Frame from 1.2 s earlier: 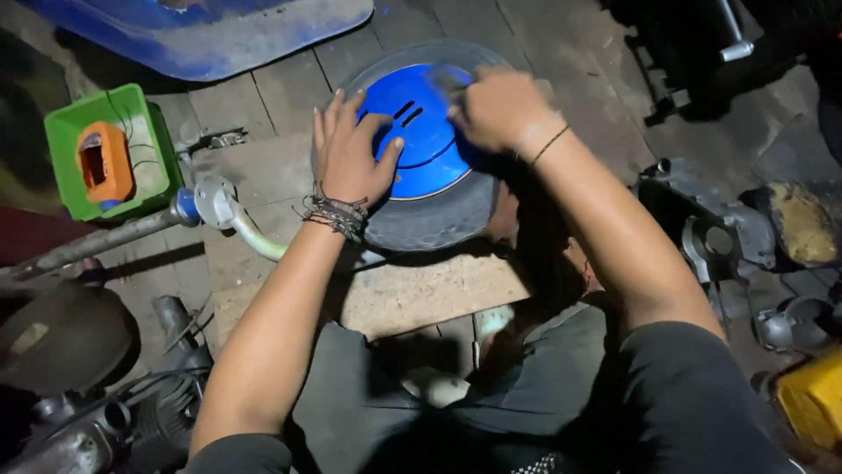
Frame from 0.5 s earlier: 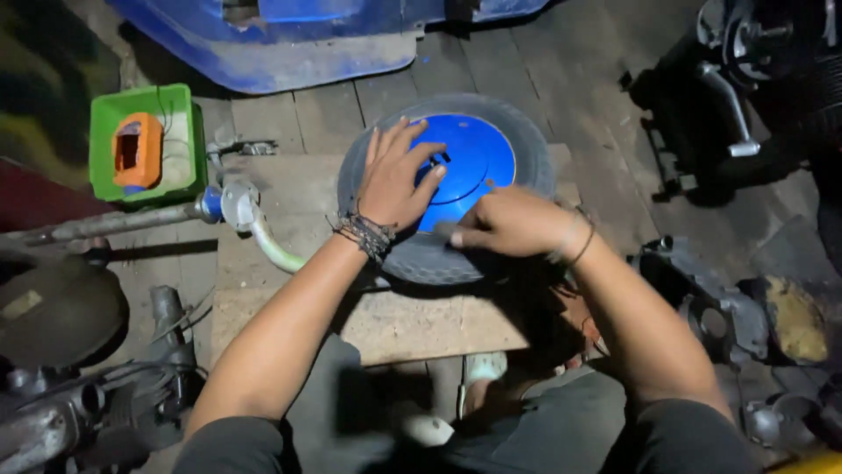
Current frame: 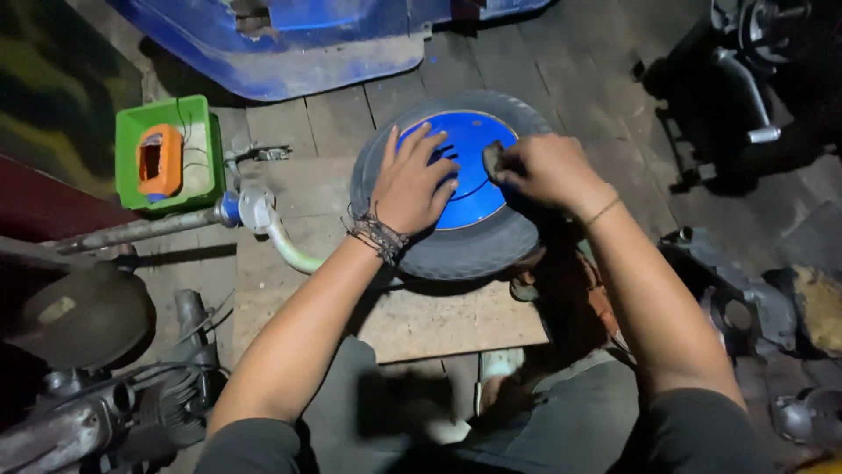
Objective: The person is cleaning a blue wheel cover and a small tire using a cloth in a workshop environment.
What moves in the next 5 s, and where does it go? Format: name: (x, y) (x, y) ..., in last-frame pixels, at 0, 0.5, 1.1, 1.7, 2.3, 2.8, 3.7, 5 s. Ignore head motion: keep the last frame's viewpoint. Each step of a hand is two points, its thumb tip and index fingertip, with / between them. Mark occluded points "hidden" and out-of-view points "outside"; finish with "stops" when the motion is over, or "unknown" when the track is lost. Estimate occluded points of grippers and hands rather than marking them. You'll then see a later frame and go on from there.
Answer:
brown cleaning cloth: (546, 261) (542, 273) (538, 251) (526, 257) (535, 256) (536, 256) (528, 258) (533, 264)
left hand: (454, 182)/(453, 173) (445, 178)/(442, 165) (468, 206)/(483, 178) (416, 195)/(402, 136) (468, 204)/(454, 153) (409, 182)/(379, 125) (408, 184)/(377, 120) (427, 174)/(409, 128)
right hand: (506, 172)/(510, 160) (484, 212)/(488, 203) (521, 149)/(538, 145) (493, 189)/(489, 180) (503, 184)/(506, 169) (501, 187)/(505, 182) (492, 197)/(486, 190) (527, 165)/(532, 161)

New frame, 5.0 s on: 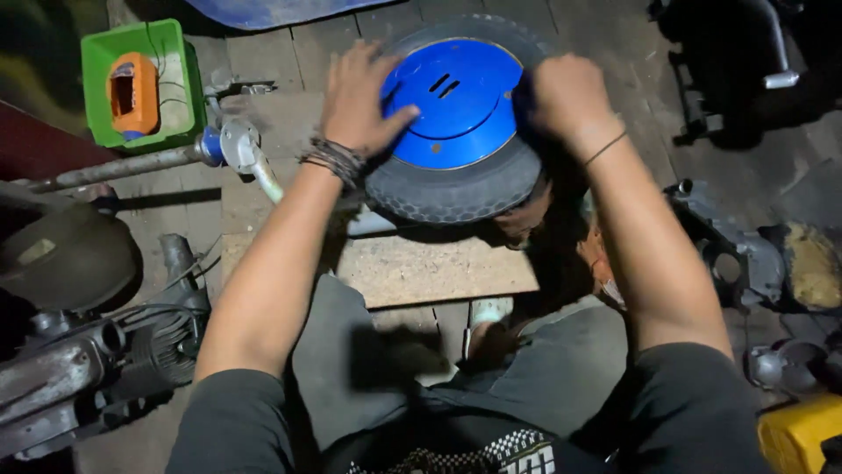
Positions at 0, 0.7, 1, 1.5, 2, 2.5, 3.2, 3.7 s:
brown cleaning cloth: (529, 211) (563, 230) (536, 205) (538, 201) (530, 199) (510, 172) (542, 215) (533, 224)
left hand: (422, 109)/(403, 55) (410, 129)/(376, 49) (418, 114)/(389, 49) (434, 144)/(410, 54) (437, 125)/(411, 79) (445, 126)/(406, 63) (367, 87)/(325, 50) (373, 126)/(346, 95)
right hand: (531, 103)/(535, 98) (445, 165)/(443, 165) (525, 104)/(537, 94) (543, 89)/(556, 83) (468, 87)/(477, 79) (460, 55)/(473, 53) (605, 113)/(593, 97) (558, 121)/(557, 102)

